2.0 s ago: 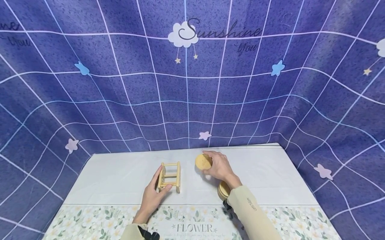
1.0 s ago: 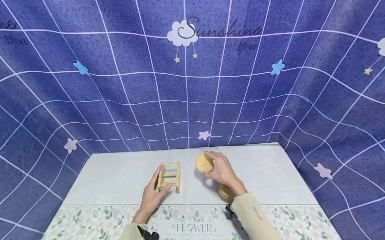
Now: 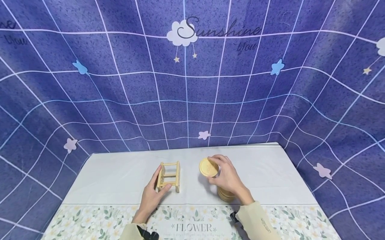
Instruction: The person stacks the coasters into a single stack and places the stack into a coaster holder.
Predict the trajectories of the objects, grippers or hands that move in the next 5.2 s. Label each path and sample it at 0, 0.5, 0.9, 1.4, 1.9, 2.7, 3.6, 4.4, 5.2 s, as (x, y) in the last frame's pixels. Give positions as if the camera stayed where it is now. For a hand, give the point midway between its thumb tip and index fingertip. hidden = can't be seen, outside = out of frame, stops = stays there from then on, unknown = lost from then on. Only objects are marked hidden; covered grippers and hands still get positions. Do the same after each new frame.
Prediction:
round wooden coaster: (209, 167) (212, 169) (214, 171) (218, 173) (221, 177) (228, 181) (230, 184) stops
right hand: (204, 168) (207, 171) (208, 172) (213, 174) (217, 178) (223, 182) (225, 185) stops

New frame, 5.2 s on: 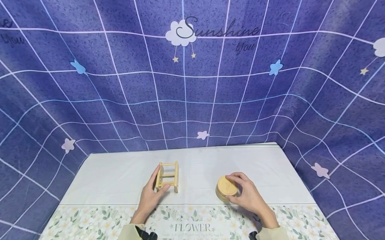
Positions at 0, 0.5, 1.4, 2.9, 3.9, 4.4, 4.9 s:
left hand: (160, 174) (160, 174) (163, 171) (209, 188) (219, 190) stops
right hand: (222, 186) (222, 186) (227, 191) (227, 193) stops

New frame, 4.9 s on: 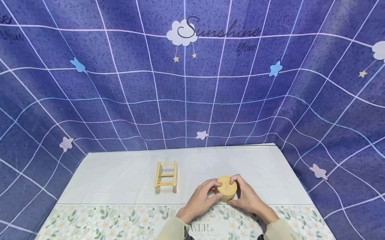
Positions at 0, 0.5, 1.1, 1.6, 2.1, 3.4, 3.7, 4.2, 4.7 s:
stack of round wooden coasters: (226, 189) (226, 189) (226, 189) (227, 189) (227, 189) (220, 186) (219, 184) (215, 179) (213, 177)
left hand: (219, 189) (219, 192) (219, 194) (219, 193) (218, 193) (212, 188) (209, 186) (204, 182) (201, 179)
right hand: (225, 194) (225, 194) (226, 195) (226, 195) (226, 194) (219, 188) (219, 183) (217, 180) (214, 178)

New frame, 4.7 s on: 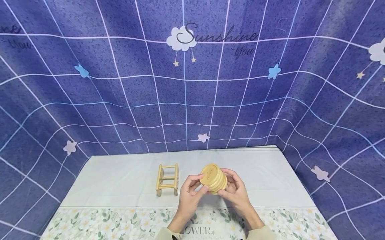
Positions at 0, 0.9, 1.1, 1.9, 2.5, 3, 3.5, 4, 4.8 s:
stack of round wooden coasters: (214, 179) (209, 177) (208, 177) (202, 174) (195, 172) (192, 171) (188, 171) (183, 170) (179, 170)
left hand: (201, 181) (196, 179) (195, 179) (188, 177) (182, 175) (178, 176) (174, 176) (170, 176) (165, 175)
right hand: (215, 180) (209, 178) (208, 178) (202, 174) (195, 172) (191, 170) (187, 170) (181, 169) (177, 169)

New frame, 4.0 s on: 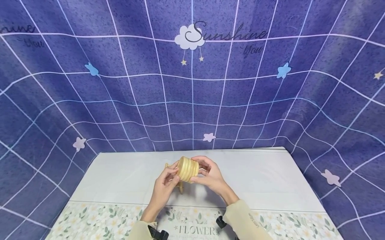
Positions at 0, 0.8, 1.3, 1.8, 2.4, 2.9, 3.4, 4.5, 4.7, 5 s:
stack of round wooden coasters: (188, 169) (184, 169) (182, 168) (179, 168) (177, 168) (176, 168) (175, 169) (172, 170) stops
left hand: (175, 175) (171, 174) (169, 173) (167, 173) (165, 173) (164, 173) (163, 173) (160, 175) stops
right hand: (187, 169) (183, 168) (181, 168) (178, 166) (175, 167) (174, 167) (172, 167) (169, 169) stops

